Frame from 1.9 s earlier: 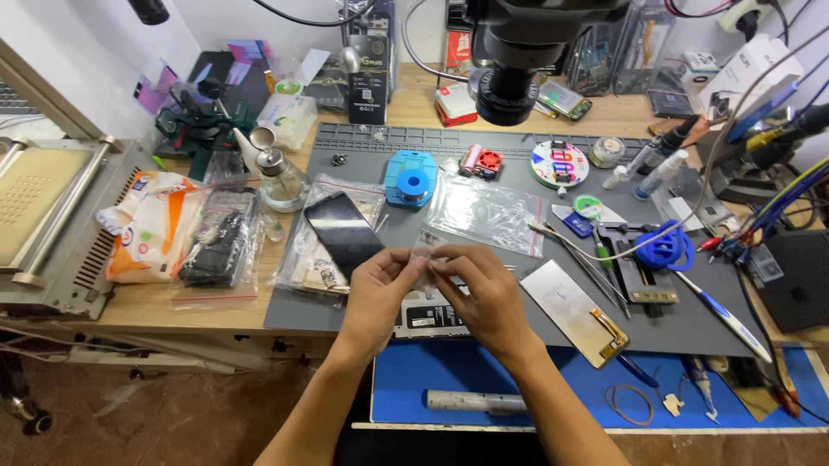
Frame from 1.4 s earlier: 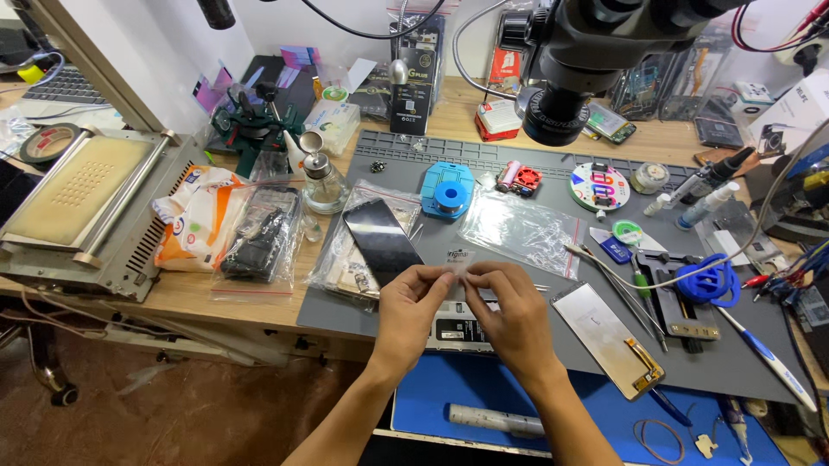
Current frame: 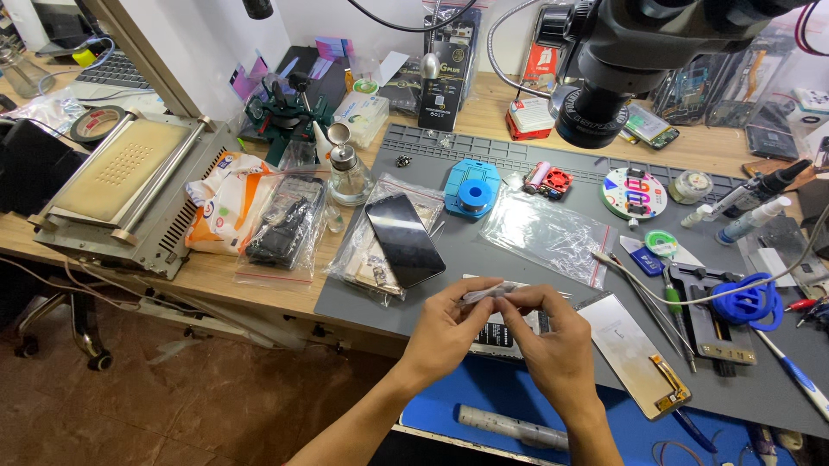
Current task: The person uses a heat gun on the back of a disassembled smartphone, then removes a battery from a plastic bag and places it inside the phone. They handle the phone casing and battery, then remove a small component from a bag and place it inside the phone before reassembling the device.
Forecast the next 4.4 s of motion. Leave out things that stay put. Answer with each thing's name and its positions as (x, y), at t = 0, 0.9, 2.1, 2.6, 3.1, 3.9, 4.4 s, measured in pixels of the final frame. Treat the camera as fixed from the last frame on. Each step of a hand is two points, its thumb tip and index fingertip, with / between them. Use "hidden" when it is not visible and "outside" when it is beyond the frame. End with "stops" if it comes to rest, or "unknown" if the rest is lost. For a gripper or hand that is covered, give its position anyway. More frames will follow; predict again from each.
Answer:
small clear plastic sleeve with tiny parts: (488, 294) (491, 299) (516, 270) (521, 274) (535, 267) (548, 276) (536, 250)
left hand: (491, 300)/(501, 282) (486, 294)/(497, 290) (507, 262)/(510, 247) (532, 251)/(508, 260) (523, 252)/(517, 246) (538, 262)/(496, 220) (515, 245)/(520, 236)
right hand: (504, 304)/(506, 304) (501, 305)/(503, 310) (534, 294)/(536, 292) (518, 280)/(525, 282) (543, 271)/(552, 268) (564, 259)/(573, 261) (566, 261)/(573, 264)

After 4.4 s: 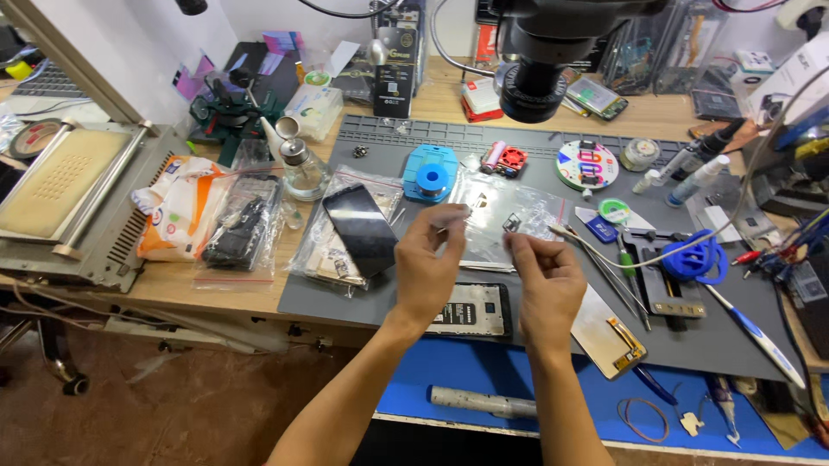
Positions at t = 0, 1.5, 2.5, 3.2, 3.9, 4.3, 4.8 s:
small clear plastic sleeve with tiny parts: (484, 227) (495, 227) (482, 235) (480, 233) (485, 235) (494, 240) (495, 261)
left hand: (462, 223)/(465, 214) (491, 237)/(486, 236) (476, 223)/(479, 222) (449, 232)/(472, 208) (469, 222)/(471, 219) (473, 228)/(474, 224) (482, 238)/(481, 235)
right hand: (515, 235)/(522, 237) (513, 213)/(502, 211) (496, 234)/(499, 226) (494, 243)/(507, 207) (501, 233)/(510, 227) (509, 238)/(516, 232) (501, 235)/(506, 240)

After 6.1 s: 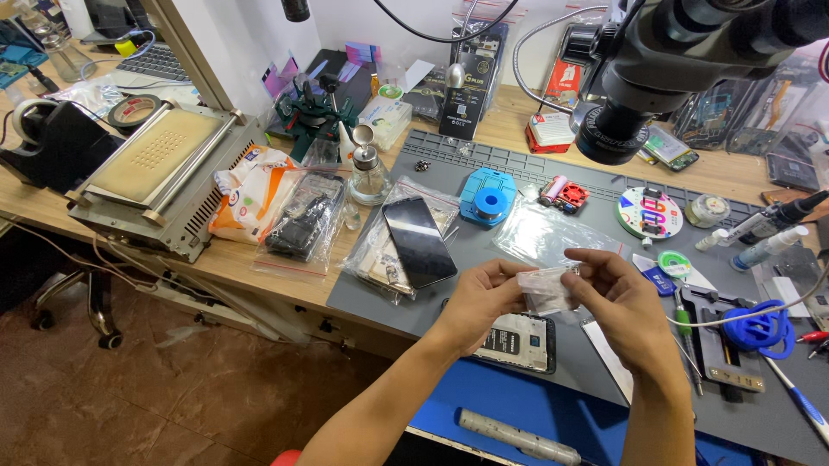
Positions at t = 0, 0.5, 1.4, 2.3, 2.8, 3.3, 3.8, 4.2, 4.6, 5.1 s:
small clear plastic sleeve with tiny parts: (547, 290) (550, 289) (537, 253) (527, 263) (534, 267) (553, 282) stops
left hand: (532, 278)/(539, 267) (542, 282)/(541, 276) (529, 262)/(523, 255) (499, 247)/(517, 243) (521, 259)/(526, 263) (525, 273)/(528, 267) (527, 276)/(526, 276) (519, 272)/(522, 272) (523, 282)/(519, 278) (517, 285)/(512, 274)
right hand: (559, 278)/(566, 255) (564, 272)/(572, 251) (550, 277)/(551, 266) (570, 280)/(563, 274) (540, 307)/(559, 242) (568, 272)/(591, 251) (599, 259)/(600, 258) (612, 256)/(608, 258) (610, 258)/(604, 259) (601, 266)/(611, 261)

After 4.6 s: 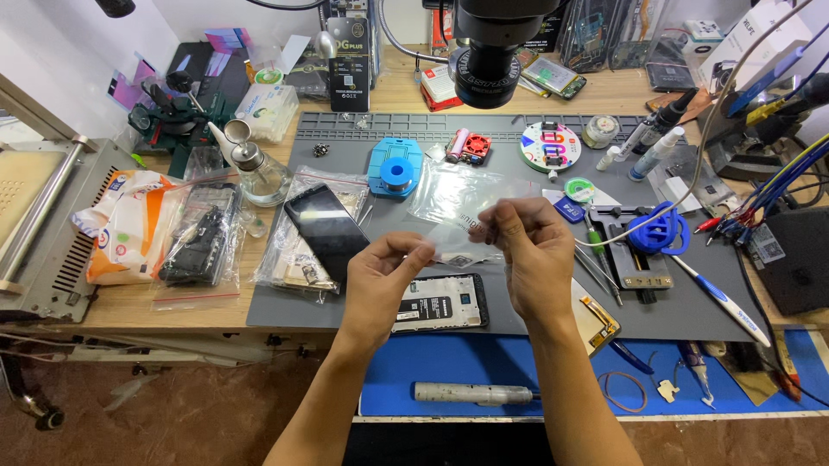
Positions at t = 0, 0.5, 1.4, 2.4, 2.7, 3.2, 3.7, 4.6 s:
small clear plastic sleeve with tiny parts: (460, 239) (461, 238) (457, 245) (438, 274) (440, 265) (438, 257) (427, 260) (441, 255)
left hand: (429, 247)/(426, 244) (426, 252)/(421, 242) (431, 264)/(423, 227) (430, 252)/(434, 250) (421, 253)/(430, 248) (429, 255)/(439, 244) (381, 238)/(416, 218) (416, 251)/(422, 242)
right hand: (503, 203)/(500, 205) (498, 213)/(507, 205) (485, 221)/(499, 188) (441, 247)/(444, 248) (466, 225)/(452, 238) (458, 239)/(460, 225) (469, 241)/(451, 246) (476, 242)/(456, 232)

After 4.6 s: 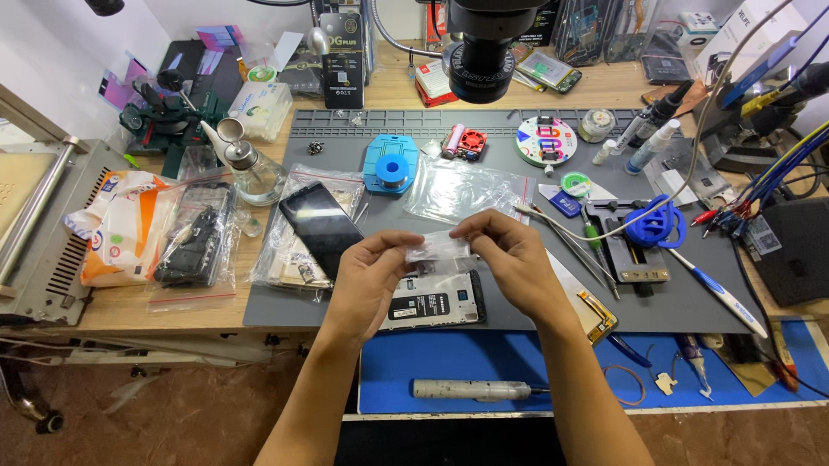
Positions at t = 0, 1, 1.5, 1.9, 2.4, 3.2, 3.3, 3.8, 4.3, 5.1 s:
small clear plastic sleeve with tiny parts: (437, 250) (432, 236) (433, 234) (432, 255) (430, 246) (441, 253) (446, 252) (606, 200) (586, 194) (600, 192)
left hand: (412, 247)/(417, 237) (408, 231)/(416, 218) (423, 247)/(424, 217) (426, 257)/(432, 234) (427, 258)/(426, 231) (434, 270)/(433, 240) (439, 268)/(439, 240) (502, 237)/(509, 215) (515, 236)/(518, 214) (492, 192)/(492, 192)
right hand: (472, 237)/(451, 227) (425, 278)/(429, 256) (414, 301)/(425, 254) (450, 255)/(440, 257) (462, 259)/(434, 251) (456, 263)/(476, 221) (460, 263)/(469, 258) (625, 204)/(628, 201) (601, 198)/(604, 197) (619, 194)/(621, 194)

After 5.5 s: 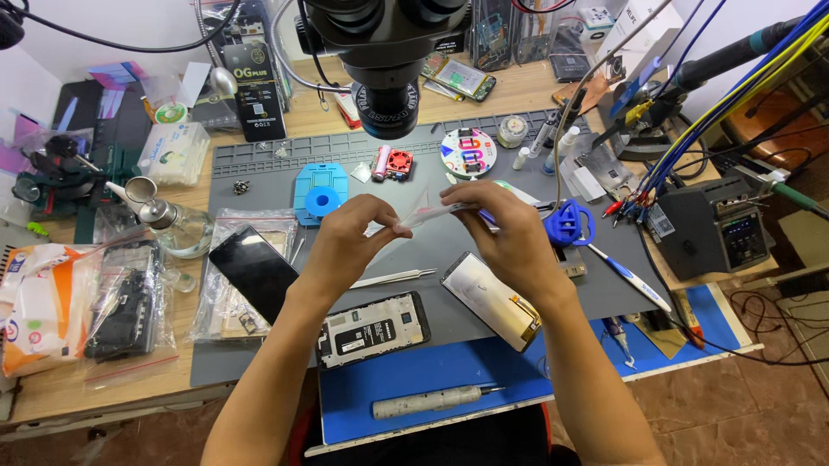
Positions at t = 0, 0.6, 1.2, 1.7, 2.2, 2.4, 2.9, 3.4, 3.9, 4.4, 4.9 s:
small clear plastic sleeve with tiny parts: (438, 211) (410, 228) (413, 200) (399, 209) (392, 191) stops
clear zip bag with red strip: (414, 211) (401, 226) (408, 207) (401, 197) (396, 178) stops
disassembled phone body with battery: (372, 330) (372, 330) (372, 330) (372, 330) (381, 326) (379, 323) (375, 272) (383, 268) (382, 274) (374, 266) (354, 269)
left hand: (405, 226)/(397, 225) (404, 233)/(403, 222) (399, 212)/(395, 181) (385, 235)/(370, 202) (377, 360)/(372, 299) (380, 357)/(373, 297) (384, 274)/(372, 257) (392, 297)/(384, 254) (391, 301)/(379, 257) (346, 287)/(366, 238) (365, 302)/(328, 234)
right hand: (456, 209)/(443, 199) (425, 231)/(414, 226) (417, 206)/(412, 188) (436, 198)/(417, 209) (487, 223)/(472, 203) (468, 259)/(456, 239) (370, 337)/(381, 274) (387, 333)/(392, 271) (385, 333)/(388, 275) (432, 293)/(386, 306) (374, 328)/(378, 278)

